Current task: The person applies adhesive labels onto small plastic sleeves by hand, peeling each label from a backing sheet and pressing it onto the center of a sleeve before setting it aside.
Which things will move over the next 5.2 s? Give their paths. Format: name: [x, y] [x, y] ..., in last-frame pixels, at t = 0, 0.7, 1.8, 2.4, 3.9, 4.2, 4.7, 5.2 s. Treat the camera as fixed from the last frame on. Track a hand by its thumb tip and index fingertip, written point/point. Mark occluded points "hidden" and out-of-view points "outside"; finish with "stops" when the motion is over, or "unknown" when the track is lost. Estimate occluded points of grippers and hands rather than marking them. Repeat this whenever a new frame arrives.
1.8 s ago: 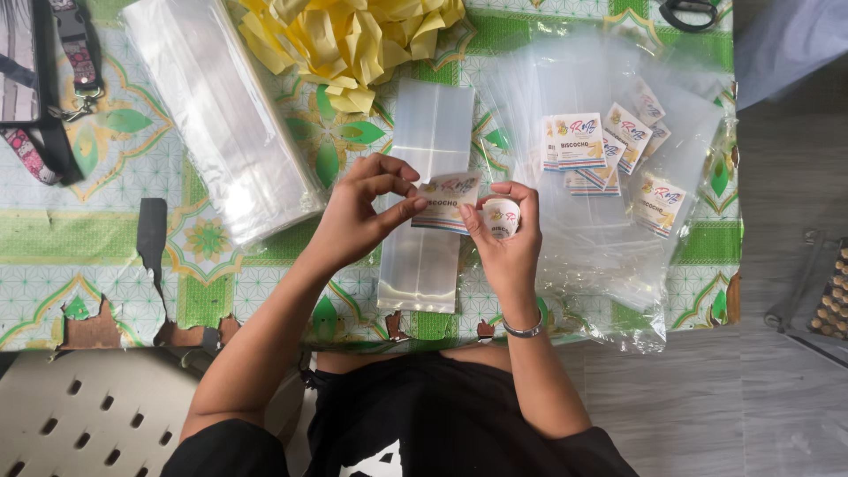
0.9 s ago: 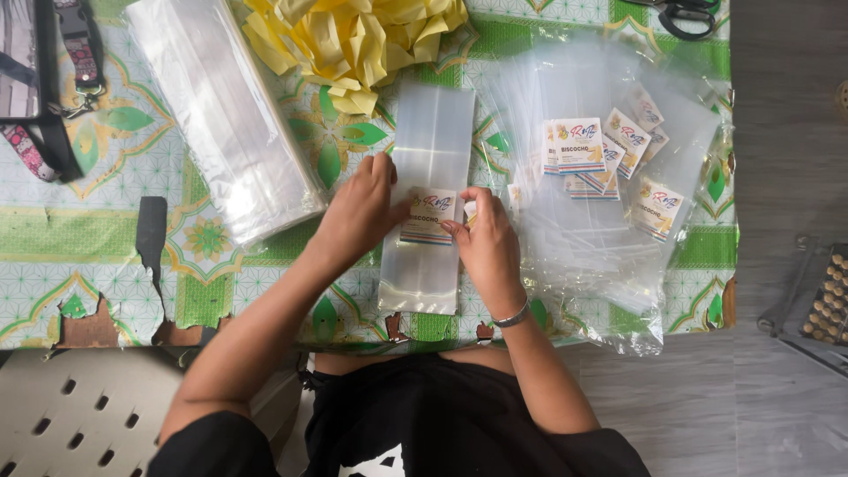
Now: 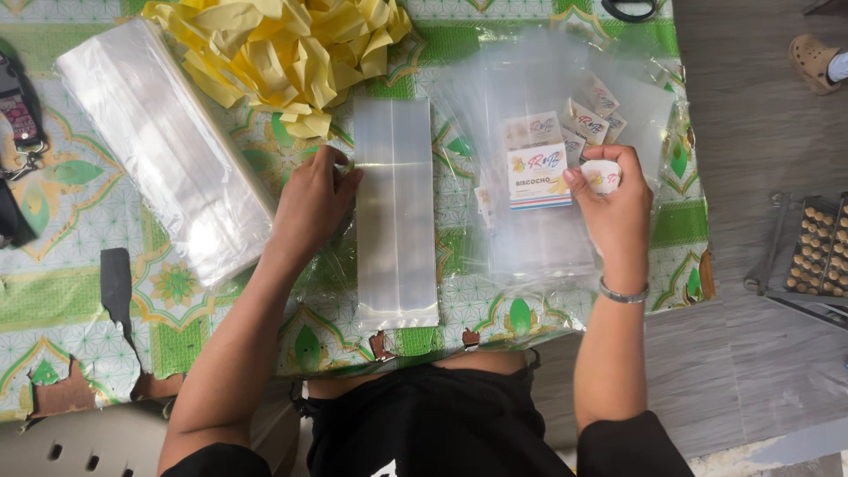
curled stack of printed labels: [600, 176] [454, 216] [433, 209] [446, 222] [440, 233] [442, 226] [458, 225] [615, 170]
printed Biscocho label: hidden hidden hidden [409, 192] [394, 227] [398, 232] [407, 231] [547, 171]
clear plastic sleeve: [396, 212] [396, 212] [396, 212] [396, 212] [396, 212] [396, 212] [402, 211] [542, 152]
bunch of yellow backing papers: hidden hidden hidden hidden [354, 223] [346, 204] [333, 172] [336, 175]
left hand: [358, 172]/[338, 164] [405, 214]/[418, 213] [398, 220]/[390, 210] [405, 215]/[398, 210] [379, 232]/[367, 226] [381, 223]/[352, 191] [352, 165]/[334, 155] [355, 168]/[339, 161]
right hand: [567, 171]/[591, 159] [419, 221]/[433, 194] [407, 210]/[415, 192] [419, 214]/[437, 194] [413, 236]/[432, 219] [415, 243]/[435, 212] [431, 236]/[451, 208] [581, 171]/[613, 150]

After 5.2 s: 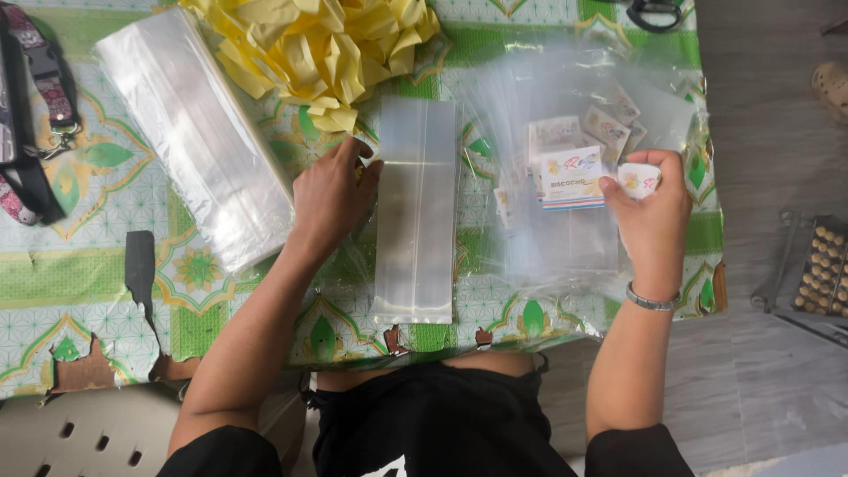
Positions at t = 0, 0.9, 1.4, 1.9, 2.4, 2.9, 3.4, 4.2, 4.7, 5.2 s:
curled stack of printed labels: [639, 180] [466, 214] [460, 216] [496, 200] [481, 204] [502, 219] [489, 232] [468, 234] stops
printed Biscocho label: [571, 178] [572, 141] stops
clear plastic sleeve: [567, 159] [574, 125] stops
printed Biscocho label: hidden hidden hidden [434, 196] [419, 210] [456, 212] [414, 225] [417, 228] [419, 231] [426, 231]
bunch of yellow backing papers: [359, 170] [394, 207] [396, 212] [386, 201] [380, 197] [368, 207] [358, 216] [369, 235] [372, 202] [375, 169]
left hand: [378, 164]/[363, 156] [425, 219]/[424, 215] [423, 222]/[418, 212] [409, 198]/[405, 195] [405, 203]/[409, 195] [430, 245]/[420, 216] [394, 221]/[383, 220] [401, 237]/[391, 228] [396, 171]/[388, 157] [387, 162]/[377, 151]
right hand: [603, 180]/[638, 161] [438, 218]/[459, 194] [434, 217]/[446, 202] [452, 193]/[479, 172] [444, 199]/[466, 184] [471, 209]/[489, 193] [466, 223]/[475, 204] [440, 235]/[464, 216] [439, 237]/[464, 212] [445, 238]/[470, 211]

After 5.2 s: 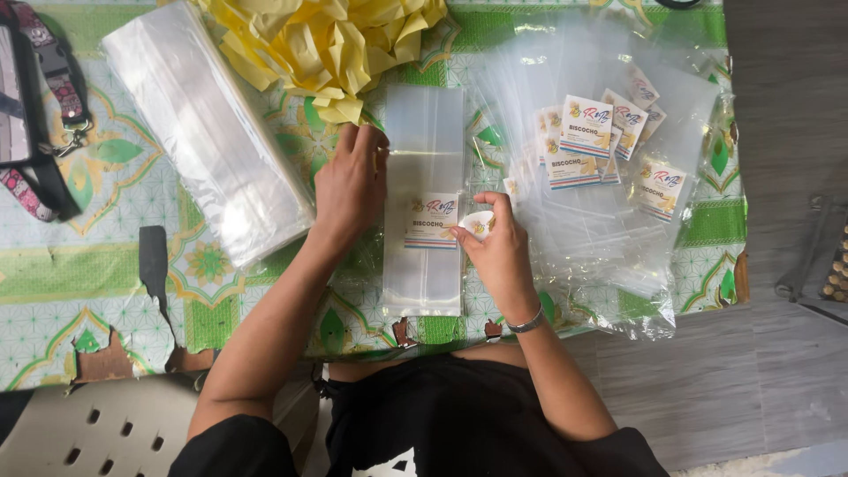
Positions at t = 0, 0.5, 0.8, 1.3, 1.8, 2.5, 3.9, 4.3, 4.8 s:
curled stack of printed labels: [478, 223] [484, 220] [533, 212] [676, 156] [477, 195] [474, 200] [511, 200] [490, 204] [525, 208]
printed Biscocho label: [432, 220] [434, 220] [465, 210] [591, 106] stops
clear plastic sleeve: [424, 200] [428, 197] [463, 192] [596, 90] stops
printed Biscocho label: hidden hidden hidden hidden hidden hidden [442, 195] [450, 210] [470, 195]
bunch of yellow backing papers: [380, 156] [392, 167] [366, 151] [369, 155] [398, 186] [400, 196] [350, 182] [406, 201] [334, 161]
left hand: [392, 149]/[382, 138] [410, 162]/[397, 137] [392, 135]/[375, 117] [395, 142]/[381, 130] [437, 190]/[440, 185] [434, 206]/[433, 199] [371, 136]/[370, 142] [443, 200]/[437, 206] [376, 165]/[345, 132]
right hand: [452, 227]/[478, 198] [461, 225]/[491, 191] [500, 210]/[536, 186] [639, 153]/[673, 128] [450, 197]/[459, 170] [450, 198]/[455, 188] [472, 193]/[501, 166] [454, 205]/[481, 180] [497, 203]/[519, 182]

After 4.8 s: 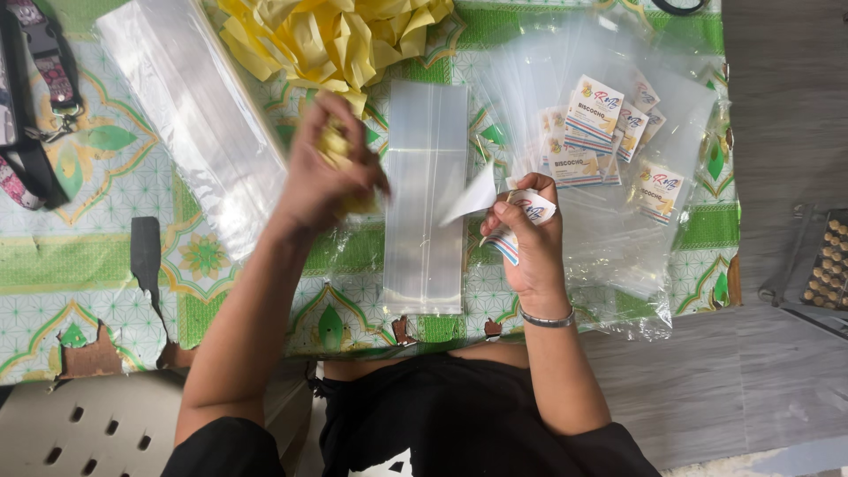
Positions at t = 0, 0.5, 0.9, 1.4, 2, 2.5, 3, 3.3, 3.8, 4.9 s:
curled stack of printed labels: [526, 211] [501, 219] [477, 211] [478, 224] [469, 218] [475, 220] [644, 158] [531, 198] [457, 198] [464, 203]
printed Biscocho label: [472, 196] [405, 208] [399, 225] [420, 210] [432, 211] [443, 221] [583, 142] [569, 128] stops
clear plastic sleeve: [425, 197] [425, 197] [425, 197] [425, 197] [425, 197] [436, 202] [592, 126] [572, 112] stops
bunch of yellow backing papers: [342, 159] [349, 200] [350, 215] [359, 219] hidden hidden [387, 180] [386, 193] stops
left hand: [384, 164]/[352, 130] [390, 193]/[387, 198] [380, 211]/[373, 222] [399, 214]/[389, 204] [412, 184]/[386, 156] [410, 163]/[388, 138] [412, 166]/[398, 151] [420, 183]/[419, 176] [418, 206]/[416, 200] [410, 190]/[400, 188]
right hand: [499, 205]/[521, 185] [479, 213]/[496, 185] [456, 208]/[472, 183] [443, 222]/[464, 201] [443, 227]/[461, 200] [458, 232]/[469, 201] [610, 158]/[643, 125] [503, 195]/[508, 161] [431, 203]/[439, 182] [435, 197]/[456, 168]

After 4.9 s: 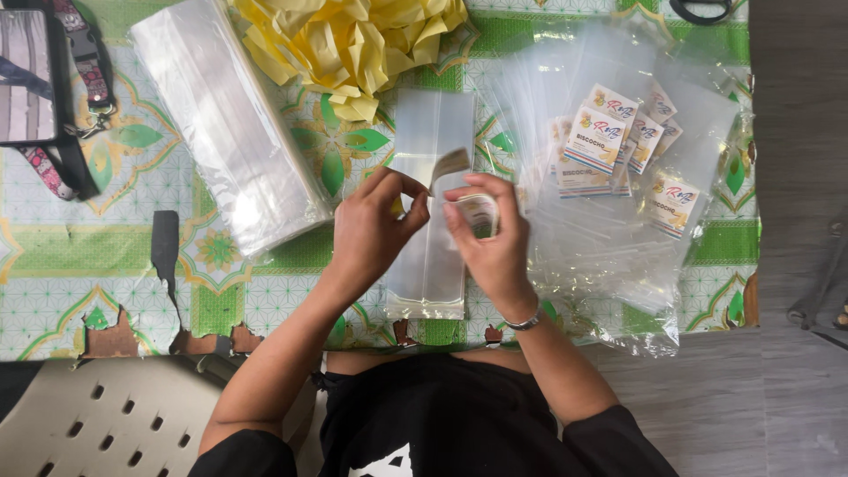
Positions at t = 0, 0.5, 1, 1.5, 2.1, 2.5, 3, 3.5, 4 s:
curled stack of printed labels: [477, 215] [503, 223] [497, 222] [489, 229] [466, 235] [478, 224] [492, 220] [668, 188] [497, 234]
printed Biscocho label: [449, 167] [427, 218] [428, 222] [430, 234] [419, 222] [424, 228] [441, 220] [570, 147] [570, 147]
clear plastic sleeve: [431, 204] [431, 204] [431, 204] [431, 204] [431, 204] [431, 204] [436, 200] [570, 131] [570, 131]
bunch of yellow backing papers: [396, 205] [342, 224] [382, 237] [383, 234] [384, 232] hidden hidden hidden [399, 239]
left hand: [424, 199]/[414, 196] [367, 198]/[366, 206] [384, 205]/[384, 218] [428, 237]/[422, 229] [407, 228]/[397, 226] [394, 161]/[380, 150] [396, 162]/[381, 166] [425, 220]/[421, 173] [448, 236]/[450, 230]
right hand: [448, 207]/[471, 180] [465, 222]/[489, 199] [462, 227]/[491, 205] [458, 228]/[480, 203] [442, 234]/[464, 213] [448, 237]/[471, 205] [470, 217]/[488, 196] [633, 174]/[669, 160] [464, 237]/[482, 202]

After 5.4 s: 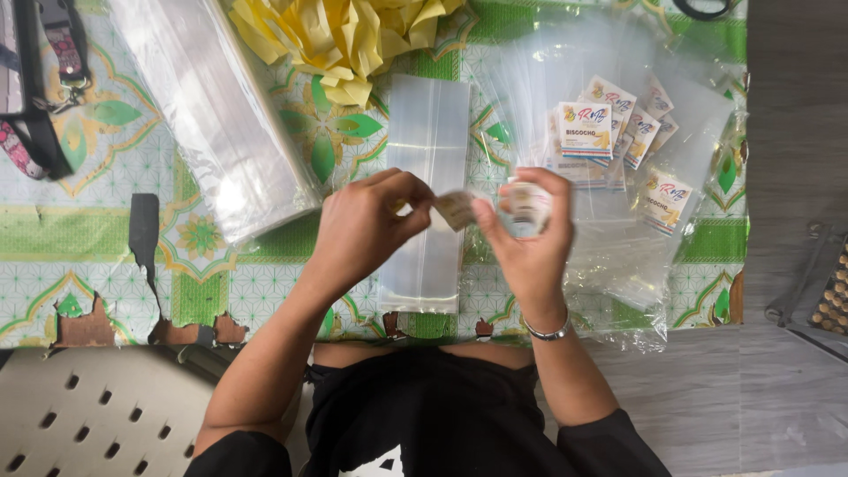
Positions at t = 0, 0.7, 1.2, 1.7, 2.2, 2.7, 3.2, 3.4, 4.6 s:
curled stack of printed labels: [525, 208] [521, 207] [505, 222] [524, 217] [499, 200] [487, 214] [484, 210] [481, 213] [560, 201]
printed Biscocho label: [456, 208] [448, 200] [439, 218] [456, 209] [447, 197] [401, 139] [413, 178] [428, 207] [499, 191]
clear plastic sleeve: [424, 193] [424, 193] [424, 193] [424, 193] [424, 193] [424, 193] [424, 193] [424, 193] [512, 183]
bunch of yellow backing papers: [395, 208] [334, 201] hidden hidden hidden hidden hidden hidden hidden
left hand: [425, 207]/[421, 201] [318, 139]/[334, 141] unknown
right hand: [477, 202]/[512, 175] [486, 203]/[511, 184] [468, 224]/[488, 200] [486, 210]/[508, 191] [460, 198]/[485, 176] [459, 207]/[484, 182] [450, 203]/[473, 179] [447, 207]/[468, 186] [527, 194]/[558, 171]

